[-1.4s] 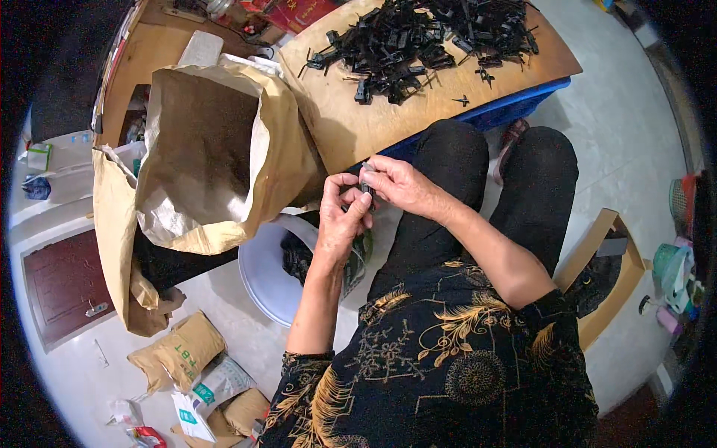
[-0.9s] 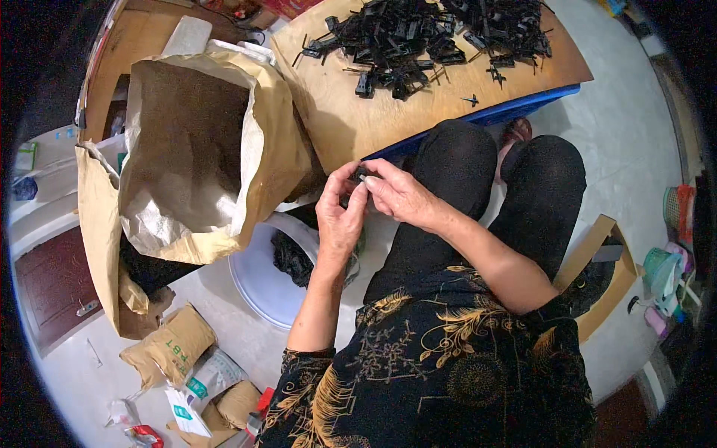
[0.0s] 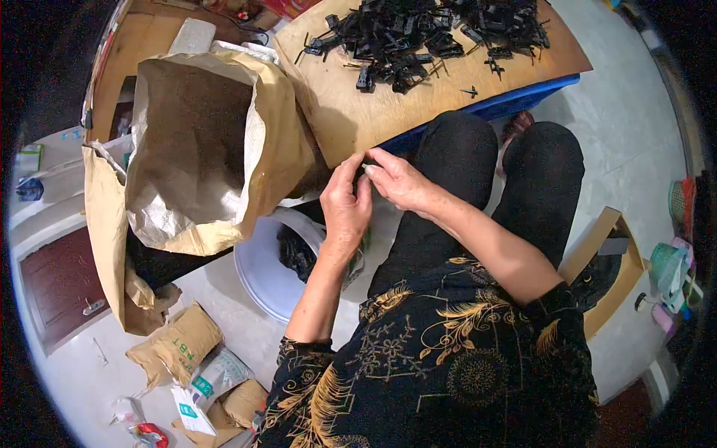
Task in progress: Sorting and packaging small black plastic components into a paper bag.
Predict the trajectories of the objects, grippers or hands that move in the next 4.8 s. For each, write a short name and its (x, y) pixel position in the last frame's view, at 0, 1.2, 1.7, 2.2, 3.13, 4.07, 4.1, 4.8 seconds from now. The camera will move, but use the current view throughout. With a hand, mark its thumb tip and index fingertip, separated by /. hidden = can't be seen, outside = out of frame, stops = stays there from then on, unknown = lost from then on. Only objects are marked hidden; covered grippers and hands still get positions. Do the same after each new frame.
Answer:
small metal blade: (366, 167) (363, 156) (378, 150) (377, 154) (359, 178) (357, 178) (361, 176) (358, 172)
black plastic component: (361, 170) (362, 161) (341, 156) (361, 177) (351, 180) (271, 250) (271, 250) hidden
left hand: (363, 176)/(360, 154) (367, 166)/(360, 142) (342, 157)/(331, 137) (356, 179)/(354, 154) (366, 187)/(357, 172) (279, 250)/(268, 236) (280, 248)/(271, 233) outside
right hand: (365, 167)/(358, 158) (362, 161)/(354, 151) (374, 152)/(367, 147) (370, 168)/(369, 170) (365, 180)/(367, 189) (360, 179)/(359, 181) stops

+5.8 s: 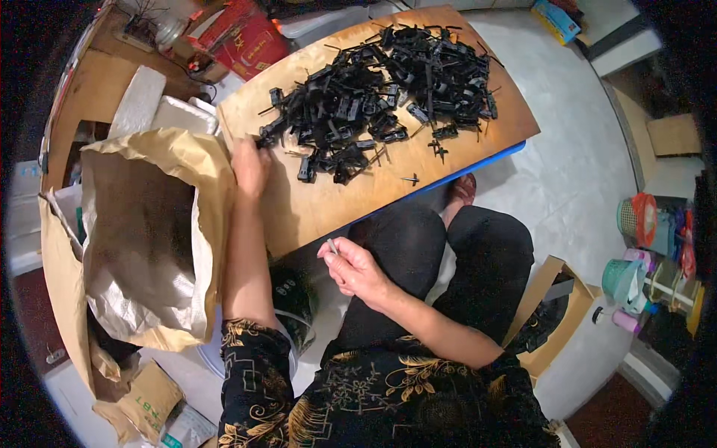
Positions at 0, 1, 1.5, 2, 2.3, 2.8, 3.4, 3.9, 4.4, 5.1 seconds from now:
small metal blade: (333, 246) (333, 252) (335, 250) (336, 250) (329, 257) (325, 255) (327, 260) (336, 266) (322, 266) (326, 253)
black plastic component: (264, 141) (325, 260) (330, 274) (329, 273) (322, 260) (321, 253) (310, 260) (320, 279) (313, 265) (318, 255)
left hand: (262, 151)/(256, 141) (330, 273)/(310, 257) (337, 292)/(323, 258) (335, 280)/(329, 260) (324, 270)/(321, 251) (323, 263)/(320, 247) (310, 271)/(306, 249) (328, 292)/(325, 264) (325, 277)/(318, 254) (323, 262)/(316, 246)
right hand: (328, 256)/(322, 259) (331, 262)/(332, 257) (330, 260)/(330, 262) (331, 258)/(333, 266) (330, 261)/(322, 252) (327, 260)/(322, 241) (323, 266)/(311, 255) (329, 281)/(331, 285) (327, 268)/(325, 278) (328, 257)/(328, 258)

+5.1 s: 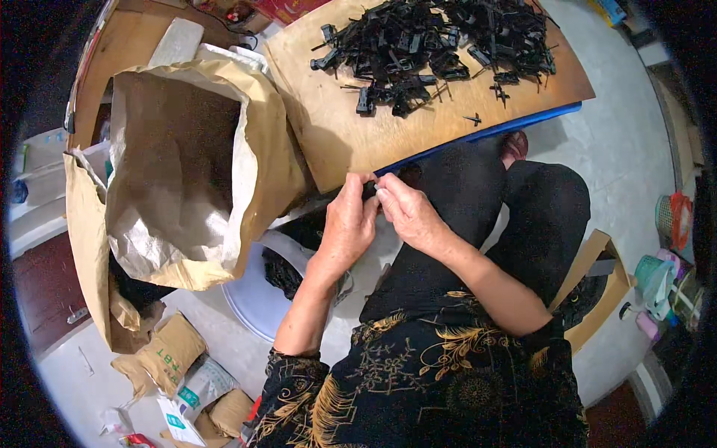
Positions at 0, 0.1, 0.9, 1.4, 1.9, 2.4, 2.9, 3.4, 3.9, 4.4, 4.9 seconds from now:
small metal blade: (378, 188) (389, 174) (379, 186) (399, 169) (399, 187) (385, 193) (390, 182) (377, 186) (368, 196) (382, 184) (392, 205)
black plastic component: (369, 189) (368, 163) hidden hidden hidden hidden hidden hidden hidden hidden hidden
black plastic component: (319, 64) (319, 64) (303, 75) (371, 214) (374, 228) (375, 220) (361, 217) (364, 190) (361, 195) (367, 213) (385, 252)
left hand: (375, 197)/(369, 179) (370, 163)/(366, 157) (308, 85)/(300, 80) (366, 216)/(365, 199) (365, 231)/(374, 211) (363, 218)/(372, 197) (382, 216)/(356, 181) (371, 206)/(364, 179) (371, 207)/(361, 186) (369, 211)/(366, 178) (376, 235)/(382, 190)
right hand: (380, 192)/(380, 195) (388, 182)/(384, 180) (380, 189)/(375, 182) (402, 172)/(389, 181) (391, 199)/(394, 206) (378, 210)/(386, 216) (378, 197)/(379, 205) (380, 188)/(375, 201) (373, 198)/(372, 205) (379, 195)/(369, 195) (390, 223)/(378, 231)

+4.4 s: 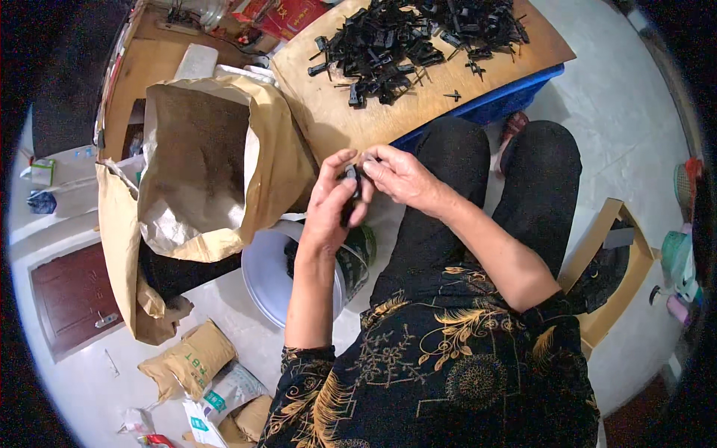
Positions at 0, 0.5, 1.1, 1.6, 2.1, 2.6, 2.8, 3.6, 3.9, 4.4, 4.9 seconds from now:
small metal blade: (370, 158) (373, 171) (370, 171) (368, 170) (349, 194) (363, 171) (369, 168) (376, 162) (377, 159) (378, 151) (369, 173)
black plastic component: (352, 179) (361, 204) (362, 176) (368, 166) (345, 196) (294, 261) hidden hidden hidden hidden hidden
black plastic component: (316, 69) (316, 69) (316, 69) (316, 69) (316, 69) (316, 69) (316, 69) (322, 72) (327, 92) (349, 155) (357, 177)
left hand: (358, 181)/(355, 154) (359, 196)/(366, 160) (363, 187)/(360, 167) (367, 180)/(363, 161) (346, 205)/(346, 188) (301, 263)/(297, 253) (326, 187)/(322, 179) (327, 75)/(323, 75) (328, 94)/(324, 95) (342, 156)/(338, 166) (366, 184)/(356, 169)
right hand: (367, 167)/(359, 170) (371, 185)/(365, 197) (373, 174)/(362, 173) (371, 171)/(361, 162) (353, 196)/(349, 195) (362, 177)/(361, 179) (367, 174)/(362, 174) (372, 169)/(367, 171) (373, 169)/(368, 170) (380, 152)/(372, 161) (374, 173)/(372, 181)

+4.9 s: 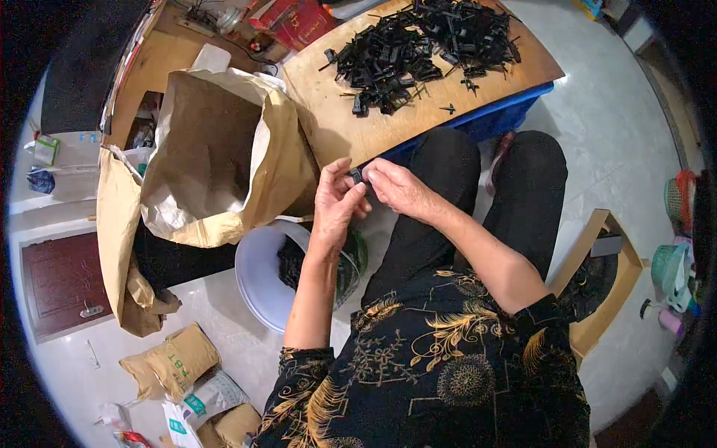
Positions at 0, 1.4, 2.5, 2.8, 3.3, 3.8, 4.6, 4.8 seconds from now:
small metal blade: (366, 174) (370, 164) (366, 170) (367, 170) (368, 172) (375, 162) (377, 163) (370, 168)
black plastic component: (355, 176) (340, 159) (363, 170) (365, 161) (361, 155) hidden hidden hidden
black plastic component: (330, 55) (330, 55) (330, 55) (330, 55) (330, 55) (330, 55) (334, 67) (331, 81)
left hand: (363, 183)/(355, 170) (337, 164)/(336, 146) (359, 182)/(358, 159) (363, 178)/(361, 156) (365, 176)/(364, 156) (339, 116)/(336, 112) (330, 68)/(318, 72) (330, 82)/(320, 82)
right hand: (371, 173)/(368, 181) (369, 165)/(365, 168) (373, 170)/(362, 175) (370, 171)/(360, 168) (369, 171)/(362, 166) (375, 166)/(371, 162) (371, 168)/(366, 165) (365, 174)/(361, 170)

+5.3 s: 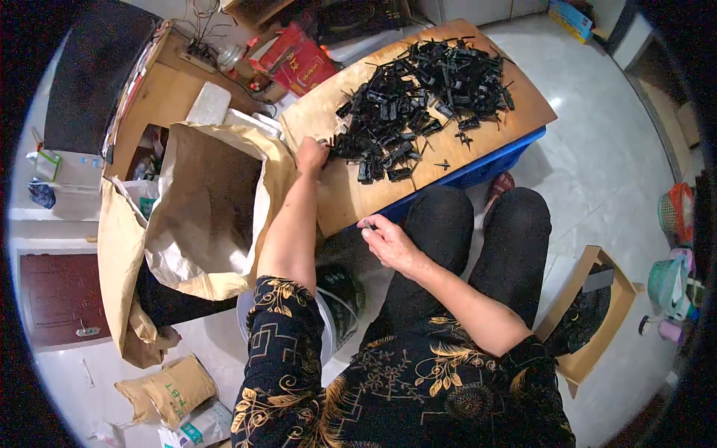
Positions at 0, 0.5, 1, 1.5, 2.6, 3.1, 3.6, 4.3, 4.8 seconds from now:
small metal blade: (367, 225) (370, 218) (388, 194) (379, 208) (362, 224) (361, 222) (365, 220) (376, 214) (364, 224)
black plastic component: (324, 144) (297, 133) (350, 201) (365, 234) (353, 223) (353, 223) (344, 230) (368, 245) (355, 230)
left hand: (324, 145)/(314, 145) (304, 130)/(290, 128) (355, 199)/(349, 192) (376, 242)/(369, 218) (365, 232)/(359, 217) (362, 231)/(354, 214) (341, 219)/(338, 203) (362, 246)/(368, 222) (356, 238)/(352, 218)
right hand: (364, 231)/(360, 227) (365, 227)/(361, 222) (375, 205)/(374, 193) (365, 222)/(371, 223) (367, 227)/(371, 235) (364, 225)/(369, 231) (365, 224)/(361, 230) (363, 232)/(359, 232) (370, 225)/(359, 227)

